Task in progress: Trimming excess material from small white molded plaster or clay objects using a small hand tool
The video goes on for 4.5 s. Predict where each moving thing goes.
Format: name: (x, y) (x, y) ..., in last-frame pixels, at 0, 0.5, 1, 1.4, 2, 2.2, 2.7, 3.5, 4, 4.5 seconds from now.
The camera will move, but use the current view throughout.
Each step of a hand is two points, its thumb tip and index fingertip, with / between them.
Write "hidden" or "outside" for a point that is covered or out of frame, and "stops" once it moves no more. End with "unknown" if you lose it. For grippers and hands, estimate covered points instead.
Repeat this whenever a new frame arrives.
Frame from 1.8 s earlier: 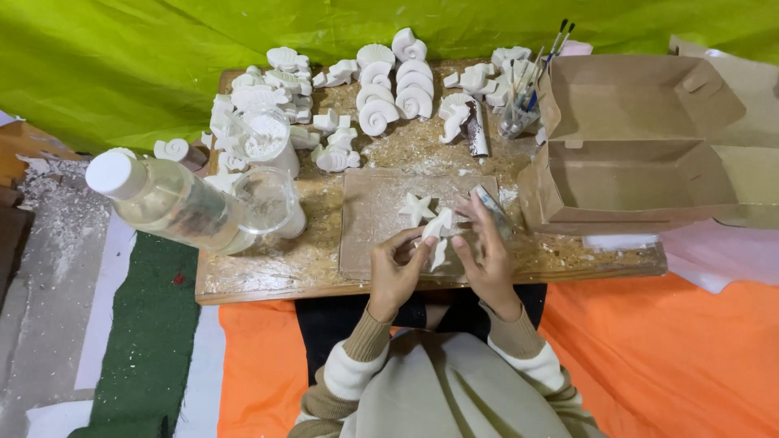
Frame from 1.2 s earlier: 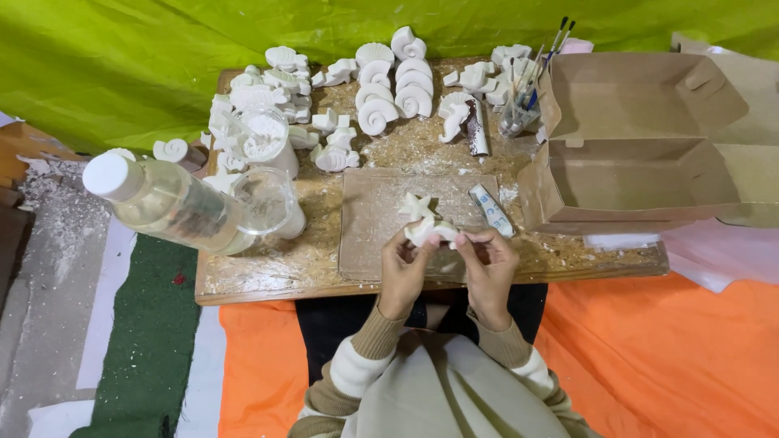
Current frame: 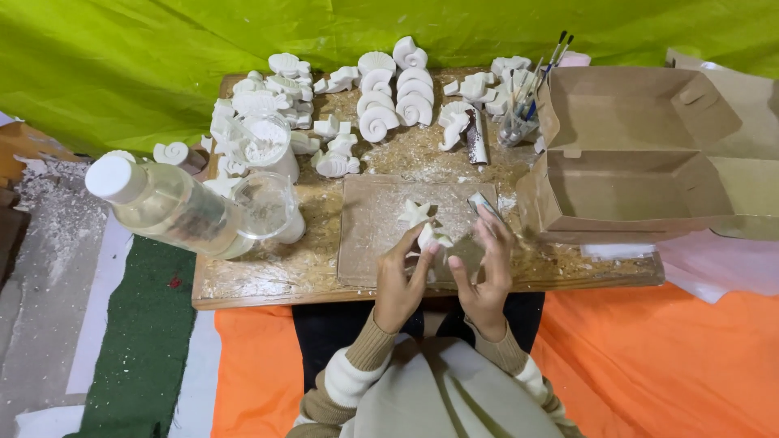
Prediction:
white plaster dolphin figure: (432, 237) (434, 246) (431, 250) (399, 241) (416, 240) (423, 242) (417, 239) (417, 244) (421, 247) (424, 250)
rolled piece of sandpaper: (486, 211) (486, 211) (486, 211) (481, 215) (487, 234) (475, 250) (453, 255) stops
left hand: (434, 244)/(433, 222) (422, 243)/(440, 232) (415, 236)/(432, 231) (379, 224)/(405, 220) (401, 227)/(420, 200) (411, 236)/(422, 199) (407, 239)/(416, 204) (414, 241)/(418, 205) (408, 236)/(427, 205) (411, 236)/(432, 209)
right hand: (451, 252)/(476, 216) (428, 243)/(452, 207) (426, 248)/(446, 211) (469, 222)/(481, 203) (479, 241)/(483, 225) (475, 264)/(476, 243) (443, 270)/(437, 257) (450, 277)/(442, 254) (461, 270)/(448, 263) (462, 269)/(449, 263)

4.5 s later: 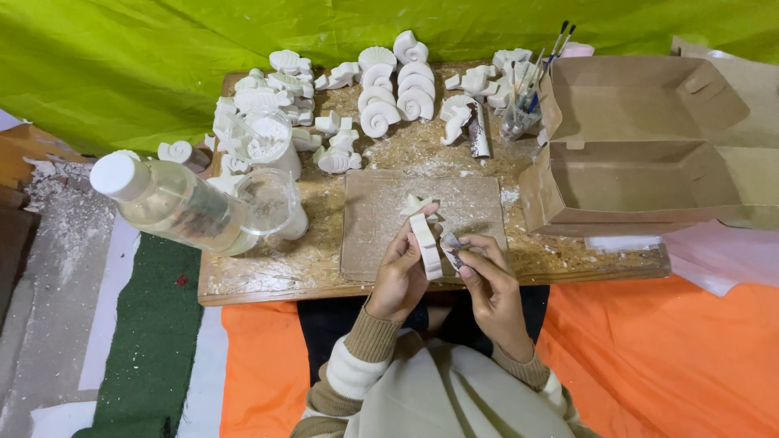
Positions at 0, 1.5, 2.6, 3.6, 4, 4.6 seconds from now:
rolled piece of sandpaper: (453, 251) (449, 260) (461, 237) (459, 251) (470, 254) (445, 264)
left hand: (412, 231)/(433, 204) (407, 227)/(429, 208) (412, 228)/(433, 206) (407, 224)/(422, 198) (400, 221)/(412, 193) (405, 222)/(409, 187)
right hand: (464, 264)/(451, 258) (456, 275)/(446, 261) (433, 260)/(465, 210) (461, 260)/(457, 228) (478, 261)/(469, 231) (445, 272)/(443, 272)

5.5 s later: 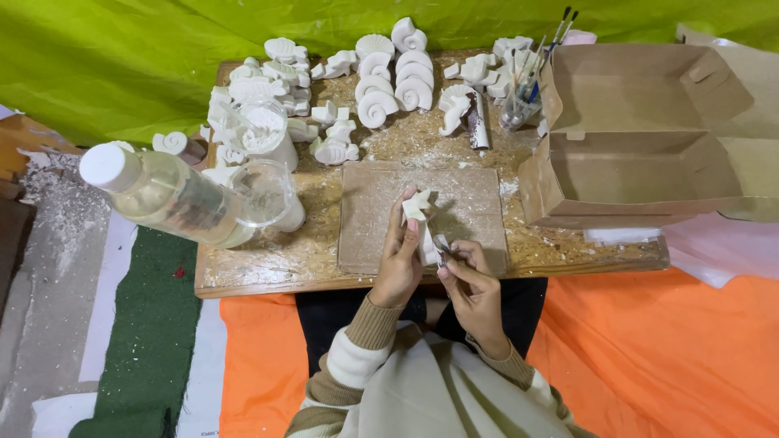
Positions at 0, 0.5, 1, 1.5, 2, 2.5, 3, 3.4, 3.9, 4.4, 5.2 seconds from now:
rolled piece of sandpaper: (442, 251) (445, 247) (443, 247) (445, 246) (443, 251) (461, 231) (461, 231) (464, 224) (468, 250) (447, 251) (446, 259)
right hand: (438, 268)/(435, 263) (442, 264)/(435, 256) (442, 264)/(433, 265) (443, 262)/(437, 268) (442, 268)/(434, 269) (432, 250)/(449, 232) (428, 246)/(447, 230) (440, 235)/(450, 226) (466, 259)/(458, 259) (449, 269)/(443, 269) (446, 276)/(439, 265)

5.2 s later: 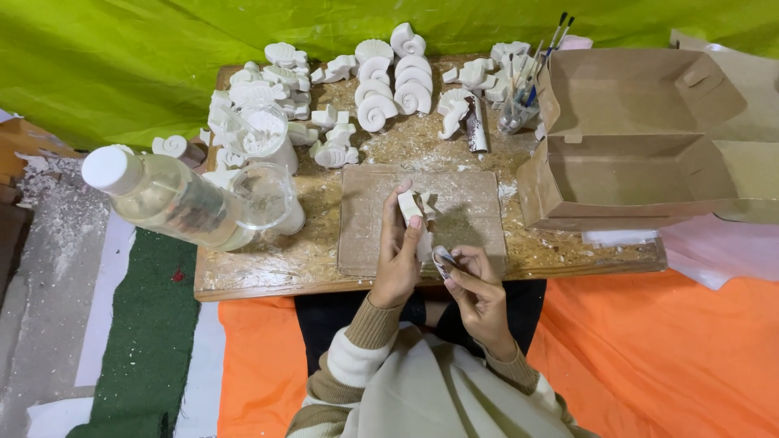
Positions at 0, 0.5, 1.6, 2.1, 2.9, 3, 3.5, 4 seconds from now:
white plaster dolphin figure: (417, 224) (422, 226) (425, 229) (427, 230) (432, 231) (428, 230) (423, 222) (417, 224)
rolled piece of sandpaper: (444, 262) (445, 258) (463, 233) (466, 223) (478, 212) (472, 223) stops
left hand: (417, 215)/(407, 179) (420, 219)/(417, 182) (427, 223)/(418, 190) (430, 224)/(423, 191) (430, 228)/(428, 194) (420, 222)/(424, 193) (417, 226)/(416, 189) (396, 227)/(399, 187)
right hand: (444, 278)/(437, 267) (449, 274)/(441, 266) (431, 250)/(451, 231) (449, 239)/(456, 228) (465, 227)/(469, 213) (450, 242)/(461, 221) (461, 245)/(471, 221) (462, 240)/(468, 215)

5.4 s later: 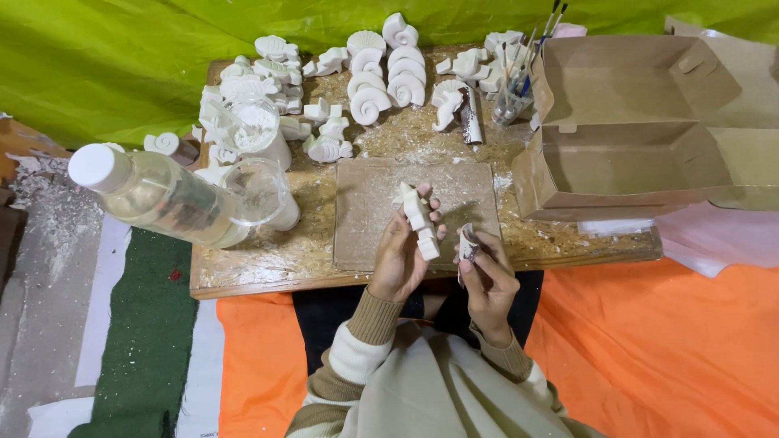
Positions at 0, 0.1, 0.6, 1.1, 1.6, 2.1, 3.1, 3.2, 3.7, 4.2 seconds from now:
white plaster dolphin figure: (420, 226) (421, 226) (412, 222) (432, 227) (425, 236) (433, 243) (442, 249) stops
rolled piece of sandpaper: (466, 249) (462, 250) (470, 255) (468, 217) (472, 235) (454, 250) (460, 246) stops
left hand: (399, 211)/(426, 187) (406, 214)/(425, 186) (400, 225)/(403, 203) (426, 237)/(410, 196) (416, 234)/(425, 208) (421, 247)/(431, 220) (434, 249)/(444, 223) stops
right hand: (465, 259)/(460, 250) (461, 264)/(457, 253) (481, 255)/(475, 231) (488, 214)/(481, 197) (475, 239)/(472, 229) (456, 255)/(450, 253) (461, 254)/(454, 257) (457, 259)/(450, 259) (454, 260)/(452, 255) (458, 254)/(453, 248)

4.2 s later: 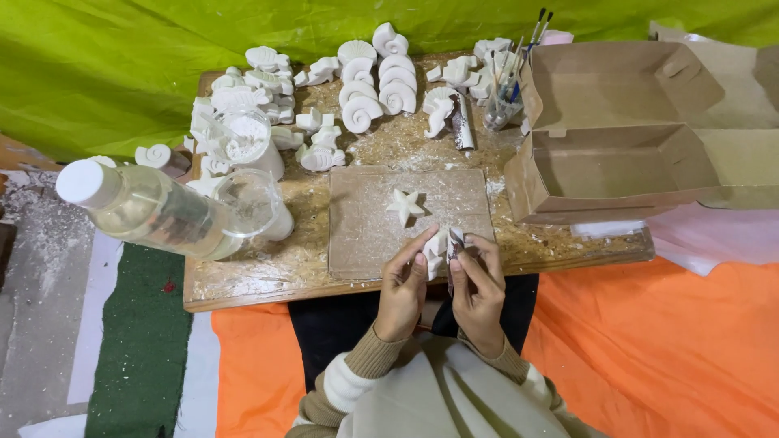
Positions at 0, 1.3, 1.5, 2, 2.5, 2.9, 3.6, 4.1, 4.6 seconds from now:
rolled piece of sandpaper: (455, 249) (462, 241) (462, 237) (459, 249) (461, 241) (468, 235) (488, 238) (486, 229) (489, 227)
left hand: (427, 251)/(436, 226) (426, 261)/(435, 234) (426, 261)/(437, 232) (416, 247)/(418, 218) (423, 251)/(428, 224) (423, 249)/(428, 221) (427, 259)/(437, 229) (421, 255)/(427, 226) (417, 242)/(425, 222)
right hand: (453, 258)/(448, 252) (468, 252)/(459, 247) (467, 250)/(456, 244) (463, 262)/(455, 253) (440, 263)/(459, 237) (454, 242)/(465, 215) (479, 252)/(486, 216) (480, 244)/(480, 217) (484, 243)/(482, 217)

